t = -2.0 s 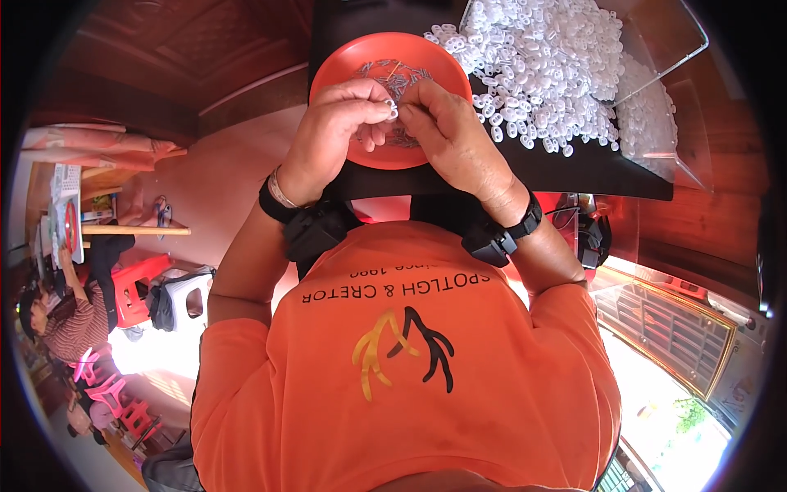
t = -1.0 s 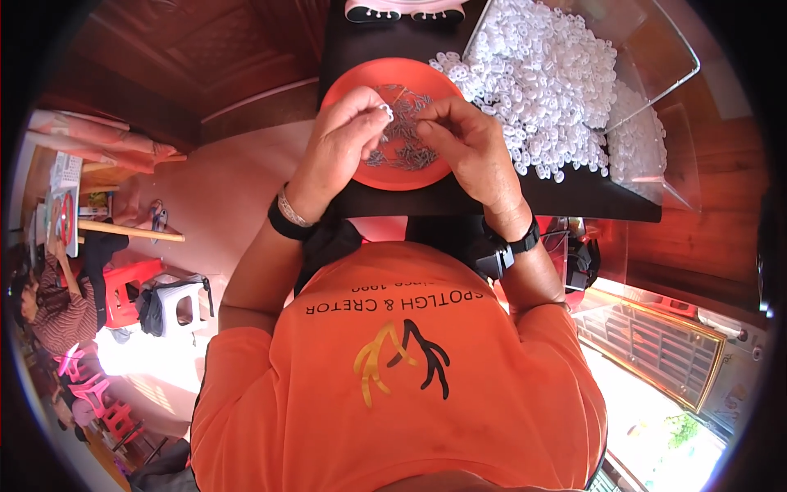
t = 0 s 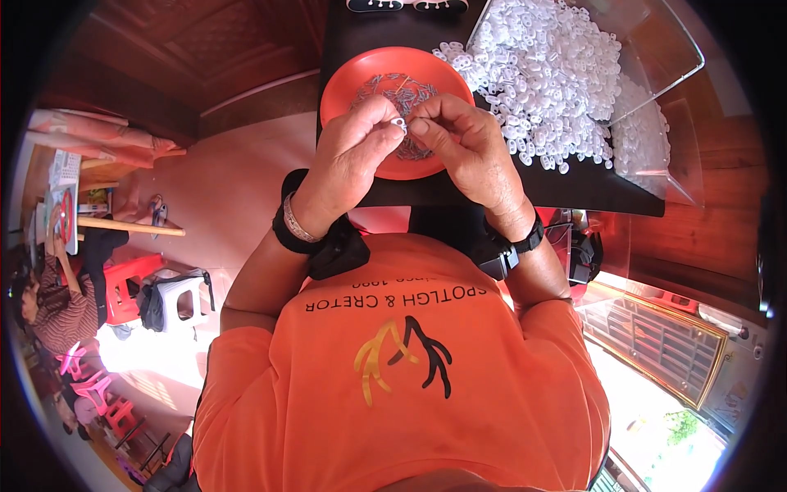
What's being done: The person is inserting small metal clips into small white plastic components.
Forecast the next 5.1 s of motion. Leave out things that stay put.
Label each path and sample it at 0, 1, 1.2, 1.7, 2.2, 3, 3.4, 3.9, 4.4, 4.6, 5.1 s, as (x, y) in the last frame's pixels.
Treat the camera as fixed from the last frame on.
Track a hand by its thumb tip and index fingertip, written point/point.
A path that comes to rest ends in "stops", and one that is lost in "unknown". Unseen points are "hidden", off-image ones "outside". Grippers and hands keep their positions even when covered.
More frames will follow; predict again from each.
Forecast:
white oval plastic shell: (398, 125) (388, 144) (392, 143) (395, 128) (382, 122) (320, 112) (315, 106) (349, 109) (381, 95) stops
small metal pin: (407, 124) (394, 143) (397, 142) (395, 132) (392, 121) (325, 109) (320, 101) (355, 105) (390, 90) stops
small white plastic wheel: hidden hidden hidden hidden hidden hidden (518, 61) (467, 80) (397, 88) (396, 90) (389, 95)
left hand: (395, 132)/(392, 133) (391, 150)/(392, 157) (391, 149)/(387, 154) (399, 135)/(399, 140) (376, 122)/(381, 130) (312, 112)/(323, 117) (307, 106)/(316, 109) (337, 108)/(349, 115) (371, 89)/(385, 97) (378, 90)/(387, 100) (369, 88)/(381, 98)
right hand: (415, 126)/(413, 125) (406, 148)/(404, 143) (409, 149)/(406, 141) (412, 133)/(419, 126) (456, 109)/(454, 86) (514, 77)/(514, 69) (520, 60)/(521, 61) (474, 67)/(457, 68) (406, 88)/(394, 83) (402, 94)/(386, 90) (399, 99)/(387, 91)

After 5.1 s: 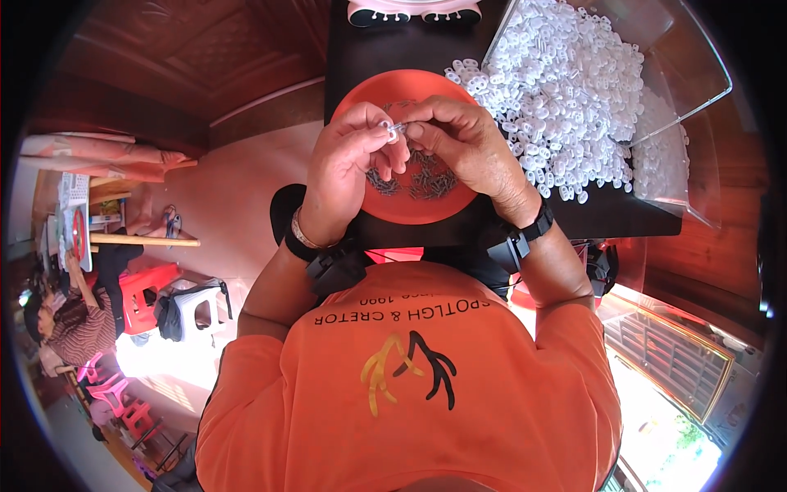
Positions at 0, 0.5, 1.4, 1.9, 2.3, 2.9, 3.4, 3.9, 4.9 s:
white oval plastic shell: (389, 130) (391, 126) (335, 131) (354, 147) (381, 142) (407, 137) (401, 136) (413, 137) (421, 142)
small metal pin: (398, 127) (399, 119) (342, 126) (362, 142) (390, 136) (417, 130) (412, 129) (422, 132) (428, 138)
small white plastic wheel: (401, 128) (402, 121) (343, 135) (360, 152) (387, 147) (414, 144) (408, 142) hidden hidden
white oval plastic cover: hidden hidden hidden (514, 96) (496, 101) (431, 138) (433, 135) stops
left hand: (379, 126)/(392, 136) (379, 122)/(392, 132) (323, 129)/(339, 131) (344, 144)/(359, 146) (367, 137)/(385, 146) (398, 130)/(410, 140) (395, 133)/(407, 142) (413, 137)/(412, 149) (419, 141)/(421, 154)
right hand: (412, 133)/(399, 124) (410, 125)/(399, 114) (538, 84)/(532, 70) (516, 97)/(519, 92) (505, 106)/(497, 92) (442, 145)/(427, 125) (440, 141)/(429, 122) (443, 132)/(437, 118) (451, 130)/(442, 116)

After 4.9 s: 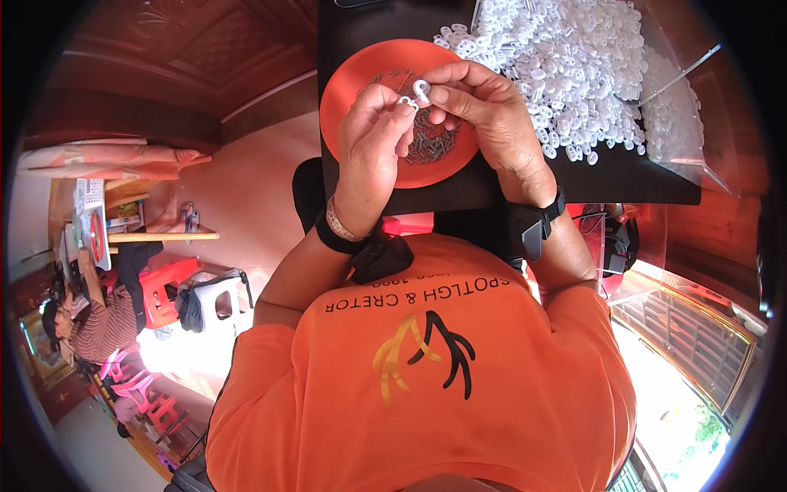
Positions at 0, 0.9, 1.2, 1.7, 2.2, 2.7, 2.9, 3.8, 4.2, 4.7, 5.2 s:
white oval plastic shell: (407, 105) (403, 101) hidden hidden hidden hidden hidden (417, 137) (421, 135) (422, 135) (426, 150)
white oval plastic cover: (422, 92) (413, 95) (413, 105) (416, 109) (407, 116) (403, 130) (408, 124) (406, 126) (409, 125) (414, 128) (421, 140)
left hand: (405, 103)/(409, 116) (404, 106)/(404, 116) (399, 98)/(412, 112) (404, 103)/(419, 116) (395, 120)/(413, 128) (391, 131)/(412, 140) (398, 126)/(402, 150) (395, 125)/(408, 139) (399, 126)/(412, 140) (406, 130)/(416, 148) (406, 132)/(417, 158)
right hand: (438, 91)/(428, 79) (422, 111)/(416, 92) (418, 122)/(412, 94) (411, 140)/(421, 102) (416, 136)/(402, 112) (412, 146)/(398, 116) (417, 140)/(401, 120) (421, 145)/(408, 112) (422, 143)/(409, 110) (424, 145)/(415, 118) (418, 165)/(414, 133)

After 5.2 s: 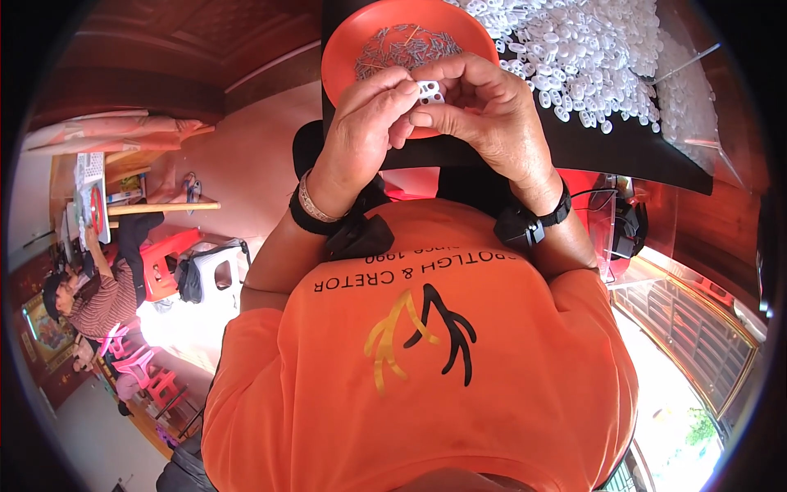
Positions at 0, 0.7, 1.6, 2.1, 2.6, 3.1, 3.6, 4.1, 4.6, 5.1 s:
white oval plastic shell: (432, 98) (437, 114) (420, 100) (424, 104) (428, 103) (426, 106) (424, 113) (429, 113) (430, 121) (426, 131)
white oval plastic cover: (427, 89) (435, 106) (410, 91) (415, 95) (419, 94) (418, 98) (420, 103) (424, 103) (428, 114) (425, 124)
left hand: (410, 78)/(421, 107) (415, 93)/(419, 126) (399, 94)/(402, 115) (404, 95)/(400, 122) (407, 94)/(400, 122) (402, 95)/(406, 120) (398, 98)/(414, 118) (409, 95)/(410, 131) (411, 105)/(402, 136) (405, 112)/(397, 141)
right hand: (423, 115)/(419, 82) (422, 132)/(434, 104) (412, 117)/(408, 82) (418, 114)/(410, 85) (418, 114)/(415, 83) (420, 120)/(414, 93) (423, 122)/(419, 101) (425, 126)/(423, 97) (415, 138)/(431, 114) (417, 150)/(434, 125)

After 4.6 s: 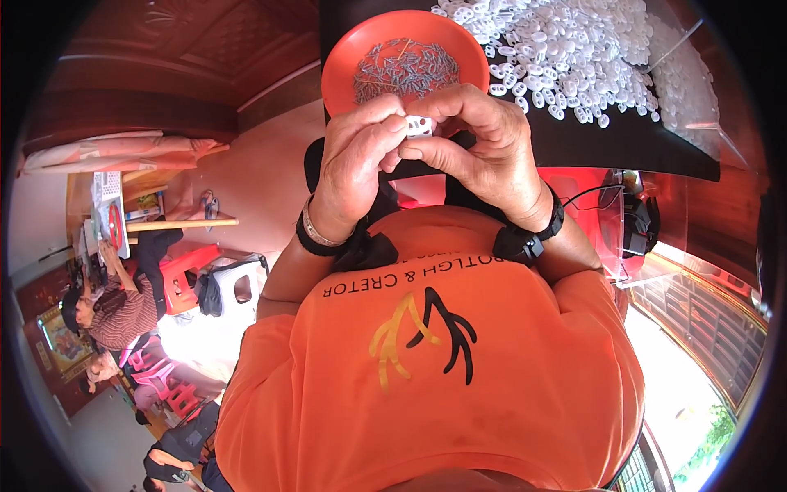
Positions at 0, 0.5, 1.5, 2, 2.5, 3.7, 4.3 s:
white oval plastic cover: (417, 124) (417, 134) (413, 124) (401, 116) (402, 111) (411, 121) (406, 119)
right hand: (406, 148)/(419, 124) (410, 159)/(425, 135) (409, 143)/(409, 121) (402, 151)/(396, 115) (409, 145)/(402, 104) (407, 145)/(404, 114) (406, 141)/(398, 109)

